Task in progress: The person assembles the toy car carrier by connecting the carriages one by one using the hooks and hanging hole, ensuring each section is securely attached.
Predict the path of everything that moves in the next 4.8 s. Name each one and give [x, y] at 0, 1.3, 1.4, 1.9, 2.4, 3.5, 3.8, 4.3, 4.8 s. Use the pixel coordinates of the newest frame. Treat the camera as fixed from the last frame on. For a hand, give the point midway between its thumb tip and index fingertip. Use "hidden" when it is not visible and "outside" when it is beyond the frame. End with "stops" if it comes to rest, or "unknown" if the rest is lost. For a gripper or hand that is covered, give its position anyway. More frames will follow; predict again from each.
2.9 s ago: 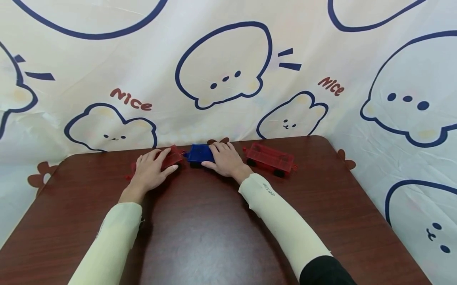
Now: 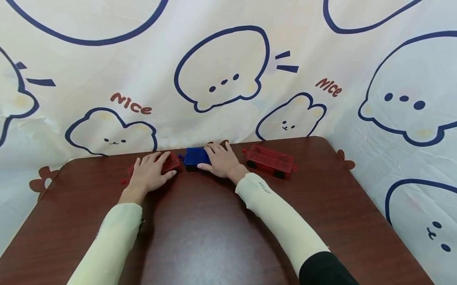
left hand: [167, 162] [177, 155] [178, 155] [186, 152] [194, 152] [206, 154] unknown
right hand: [197, 155] [207, 146] [209, 145] [218, 141] [229, 141] [244, 148] [247, 152] stops

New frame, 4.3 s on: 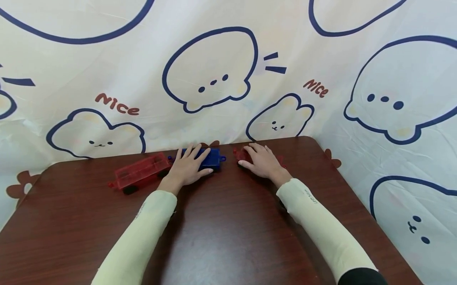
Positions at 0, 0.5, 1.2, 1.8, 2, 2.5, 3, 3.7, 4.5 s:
translucent red toy carriage: [259, 161] [259, 160] [258, 160] [257, 160] [257, 160] [254, 161] [252, 162] stops
right hand: [238, 154] [236, 155] [236, 156] [234, 156] [233, 157] [231, 158] [228, 159] stops

